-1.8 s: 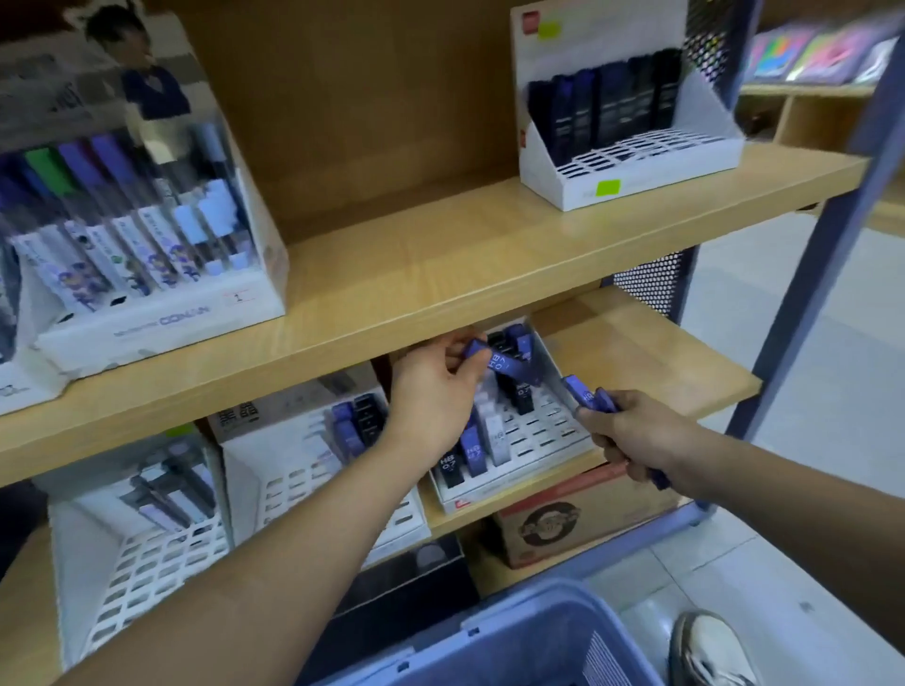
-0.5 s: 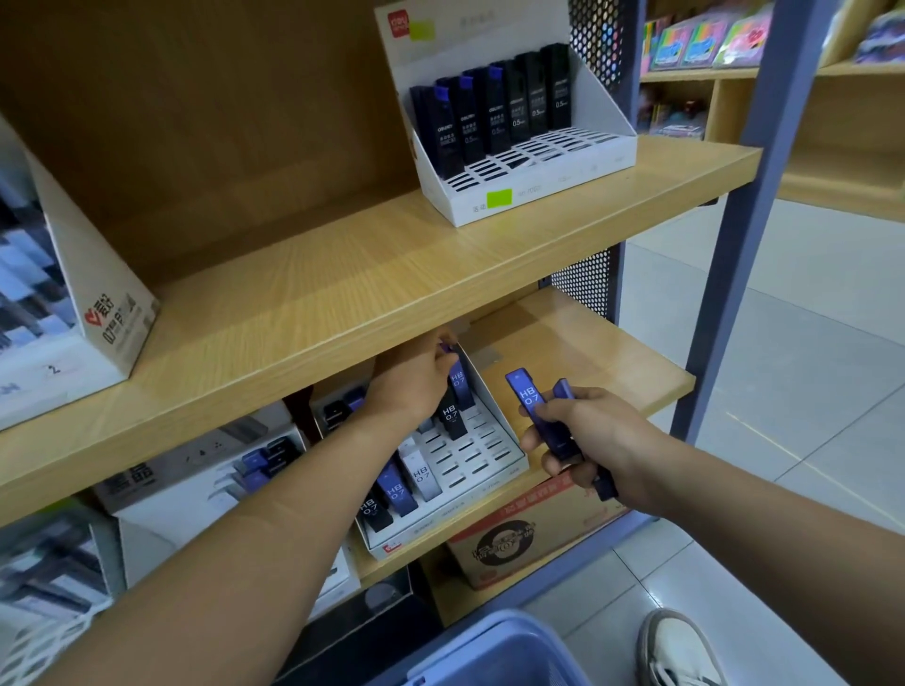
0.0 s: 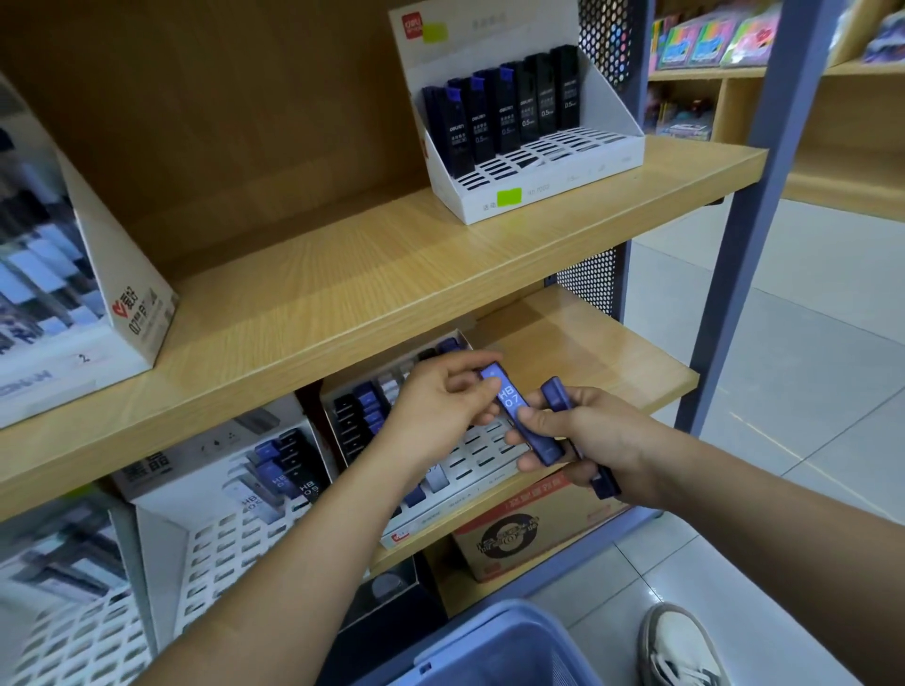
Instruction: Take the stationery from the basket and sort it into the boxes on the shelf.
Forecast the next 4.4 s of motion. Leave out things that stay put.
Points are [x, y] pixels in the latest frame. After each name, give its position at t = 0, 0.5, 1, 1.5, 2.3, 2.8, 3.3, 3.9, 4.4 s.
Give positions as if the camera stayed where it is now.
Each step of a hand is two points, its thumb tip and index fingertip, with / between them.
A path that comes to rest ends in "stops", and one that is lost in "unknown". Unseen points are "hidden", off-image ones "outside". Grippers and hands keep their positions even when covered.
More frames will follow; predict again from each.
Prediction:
blue pencil lead case: [520, 412] [463, 374] [471, 389] [472, 389] hidden hidden hidden hidden hidden
blue pencil lead case: [580, 438] [594, 444] [584, 441] [532, 426] [486, 400] [455, 381] [477, 395] stops
left hand: [495, 378]/[504, 359] [445, 345]/[442, 337] [466, 358]/[470, 344] [466, 356]/[468, 356] [491, 420]/[488, 400] [437, 356]/[437, 353] [476, 371]/[475, 361] [476, 365]/[475, 364] [451, 458]/[465, 439]
right hand: [516, 414]/[512, 415] [560, 386]/[541, 409] [560, 380]/[536, 407] [537, 388]/[531, 398] [488, 429]/[465, 419] [526, 431]/[516, 401] [535, 466]/[499, 410] [531, 469]/[502, 425] [528, 455]/[499, 425]

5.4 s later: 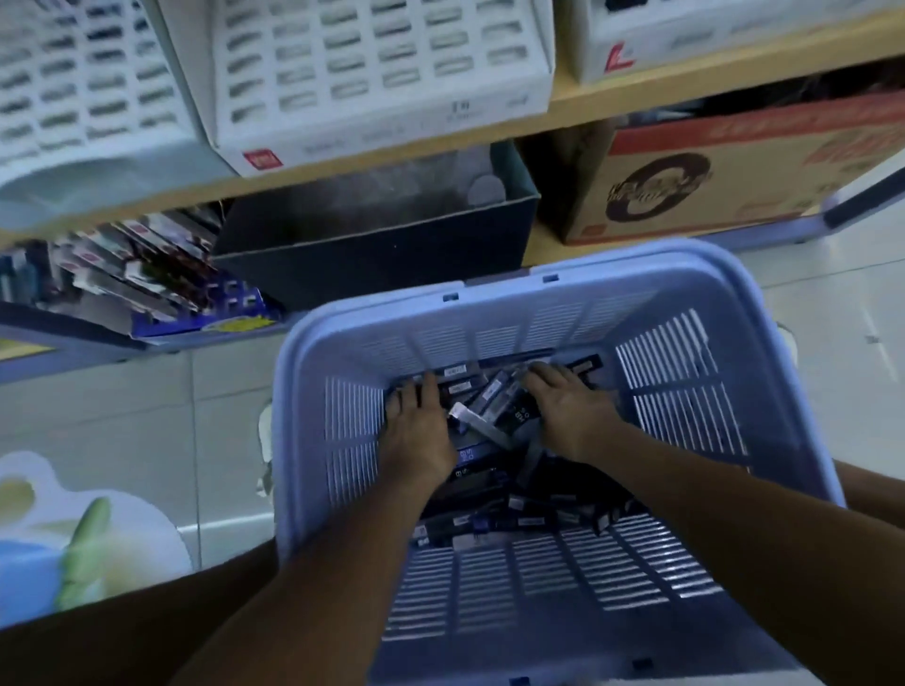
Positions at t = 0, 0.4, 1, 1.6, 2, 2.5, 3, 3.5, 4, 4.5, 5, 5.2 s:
white pencil lead case: hidden hidden hidden [462, 400] [460, 370] [353, 289] [437, 288] outside hidden outside outside outside
black pencil lead case: hidden hidden hidden hidden [429, 418] [331, 456] [219, 500] [196, 247] [292, 293] outside outside outside
blue pencil lead case: hidden hidden hidden hidden hidden [448, 351] [591, 27] [286, 143] hidden outside outside outside
blue pencil lead case: hidden hidden hidden [518, 387] [536, 365] [485, 339] outside hidden hidden outside outside outside
black pencil lead case: hidden hidden hidden hidden hidden hidden [596, 410] [620, 337] [645, 261] [671, 183] hidden hidden
left hand: [442, 441]/[424, 370] [430, 442]/[424, 395] [442, 424]/[450, 423] [455, 435]/[458, 439] [466, 421]/[469, 422] [388, 291]/[420, 353] [458, 391]/[437, 414] outside/[271, 56] unknown
right hand: [539, 426]/[520, 365] [557, 434]/[531, 376] [544, 440]/[532, 415] [512, 411]/[529, 389] [503, 426]/[528, 409] [434, 422]/[487, 441] [405, 161]/[472, 238] [127, 341]/[231, 353] [194, 334]/[248, 423] outside outside outside

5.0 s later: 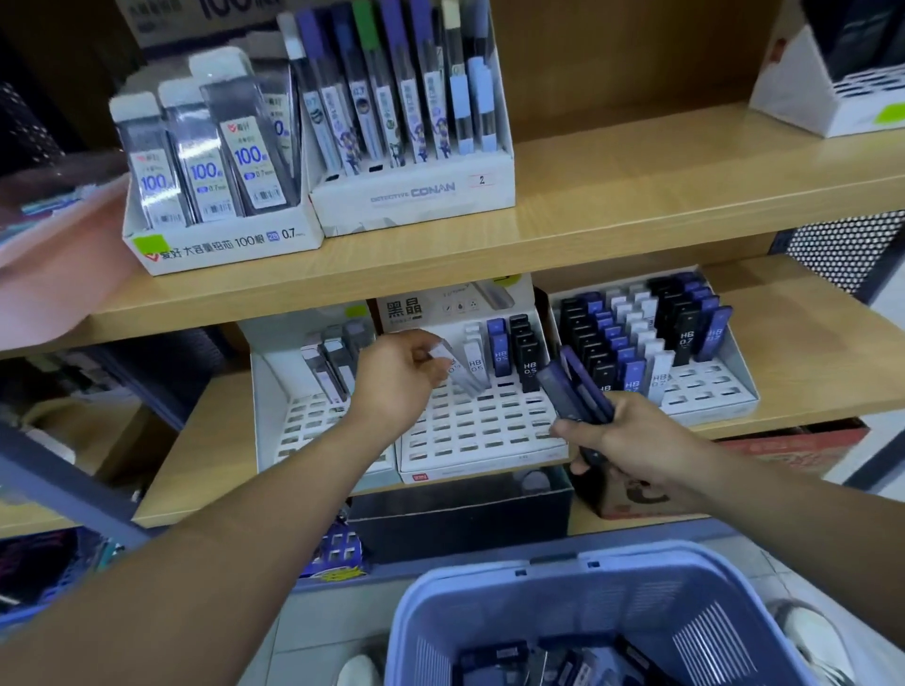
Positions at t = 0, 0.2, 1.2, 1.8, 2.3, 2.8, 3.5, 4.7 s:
white pencil lead case: [458, 369] [467, 375] [478, 372] hidden hidden hidden [487, 380] [487, 380]
black pencil lead case: [568, 406] [551, 407] [561, 424] [569, 420] [497, 370] [513, 395] [489, 365] [699, 351]
blue pencil lead case: [577, 392] [566, 391] [568, 400] [560, 366] [558, 381] [559, 389] [585, 413] [821, 340]
blue pencil lead case: [587, 385] [573, 385] [584, 391] [587, 354] [582, 371] [579, 378] [606, 403] [858, 318]
black pencil lead case: hidden hidden [618, 482] [620, 466] [603, 477] [601, 469] [650, 498] [891, 420]
left hand: [445, 361]/[436, 344] [454, 368]/[446, 350] [464, 363]/[475, 327] [523, 403]/[548, 369] [522, 399]/[488, 349] [496, 357]/[482, 340] [472, 347]/[479, 341] [716, 322]/[716, 304]
right hand: [552, 423]/[554, 422] [535, 423]/[538, 417] [544, 429]/[543, 429] [539, 394]/[528, 422] [523, 416]/[535, 419] [542, 425]/[534, 438] [572, 431]/[572, 442] [817, 360]/[802, 366]

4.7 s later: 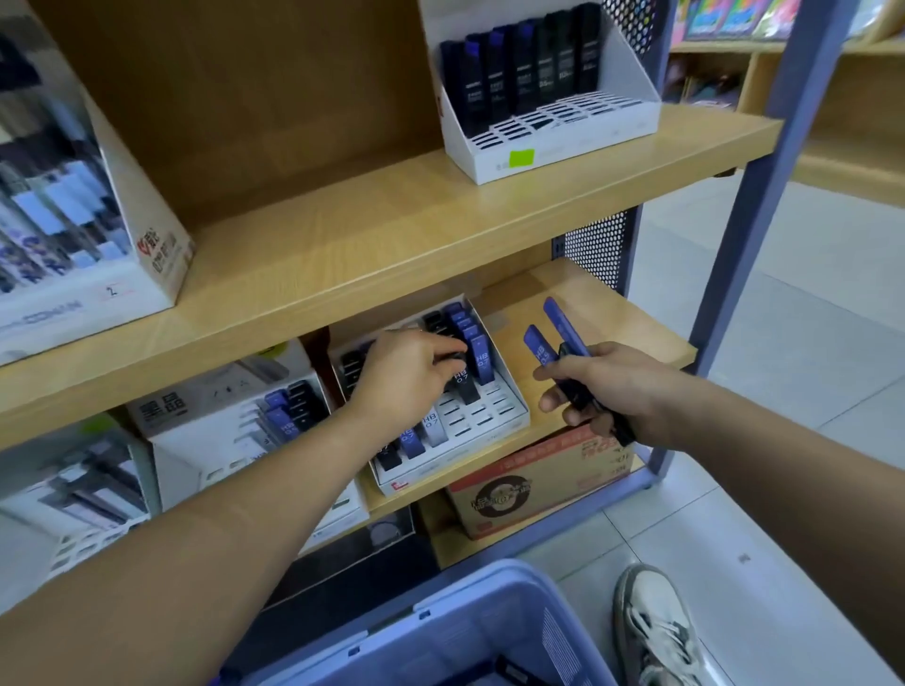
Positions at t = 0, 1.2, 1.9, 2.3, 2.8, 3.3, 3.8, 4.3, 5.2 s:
blue pencil lead case: [546, 354] [466, 344] [478, 361] [513, 360] [300, 464] [265, 441] [276, 446] [282, 434] [268, 440]
blue pencil lead case: [566, 330] [597, 320] [573, 328] [560, 338] [446, 412] [360, 449] [362, 428] [340, 433] [253, 437]
black pencil lead case: [605, 414] [616, 412] [587, 405] [584, 407] [505, 471] [404, 496] [372, 480] [360, 481] [349, 491]
left hand: [460, 356]/[463, 336] [450, 319]/[450, 304] [467, 340]/[470, 325] [483, 329]/[489, 320] [267, 419]/[278, 416] [239, 424]/[244, 411] [262, 422]/[272, 406] [255, 415]/[275, 395] [234, 432]/[236, 418]
right hand: [541, 375]/[542, 378] [563, 335]/[557, 360] [553, 366]/[545, 367] [520, 378]/[527, 378] [439, 448]/[439, 460] [349, 477]/[355, 503] [351, 450]/[363, 476] [336, 458]/[344, 484] [350, 496]/[342, 505]

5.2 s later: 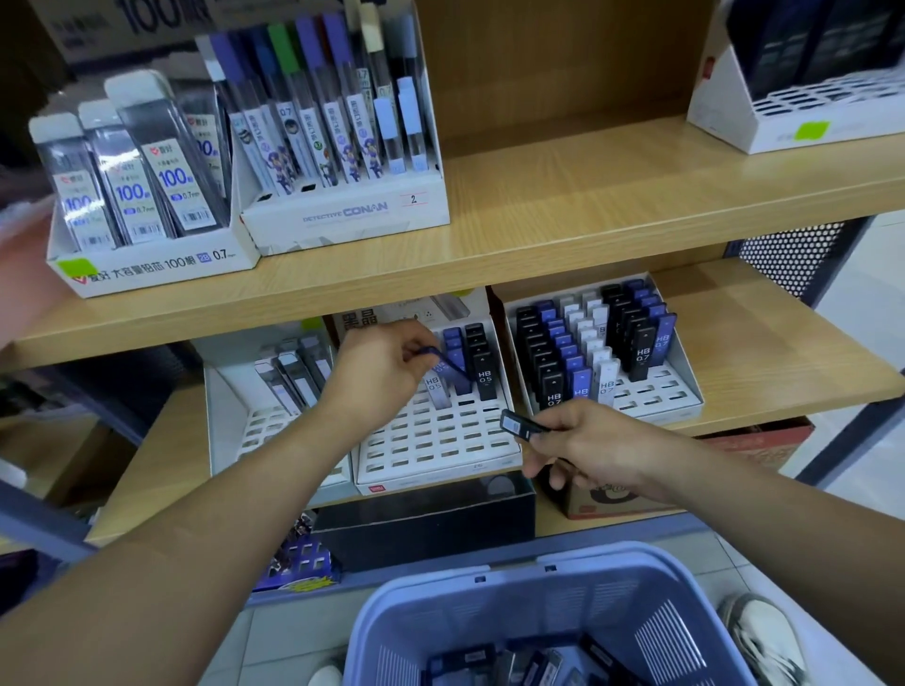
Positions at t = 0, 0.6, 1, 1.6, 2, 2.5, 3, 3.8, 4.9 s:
blue pencil lead case: [447, 362] [458, 378] stops
black pencil lead case: [534, 431] [550, 431] [552, 419] [499, 403] [445, 379] [482, 382] [481, 376] [482, 367] [482, 367]
left hand: [433, 353]/[434, 342] [447, 353]/[452, 344] [472, 353]/[490, 331] [471, 380]/[478, 359] [427, 367]/[428, 356] [473, 367]/[479, 348] [467, 354]/[472, 342] [477, 470]/[495, 472] outside
right hand: [530, 437]/[519, 444] [538, 421]/[525, 432] [539, 417]/[515, 421] [509, 404]/[486, 407] [516, 458]/[502, 420] [515, 449]/[508, 438] [531, 449]/[518, 448] [592, 565]/[596, 587] outside

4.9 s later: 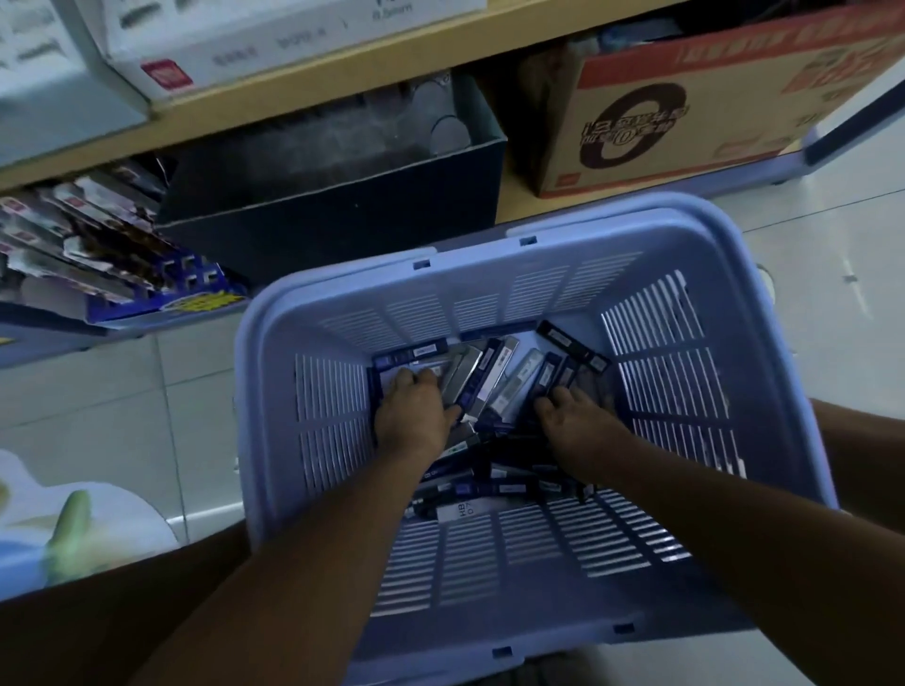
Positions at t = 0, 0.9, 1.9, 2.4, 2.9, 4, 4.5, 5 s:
long clear lead case: hidden [430, 389] hidden hidden hidden outside outside outside
bunch of clear and blue lead cases: hidden [549, 436] [705, 140] hidden hidden outside outside outside
left hand: [455, 403]/[429, 384] [463, 419]/[463, 394] unknown
right hand: [556, 433]/[542, 400] [522, 450]/[517, 445] unknown

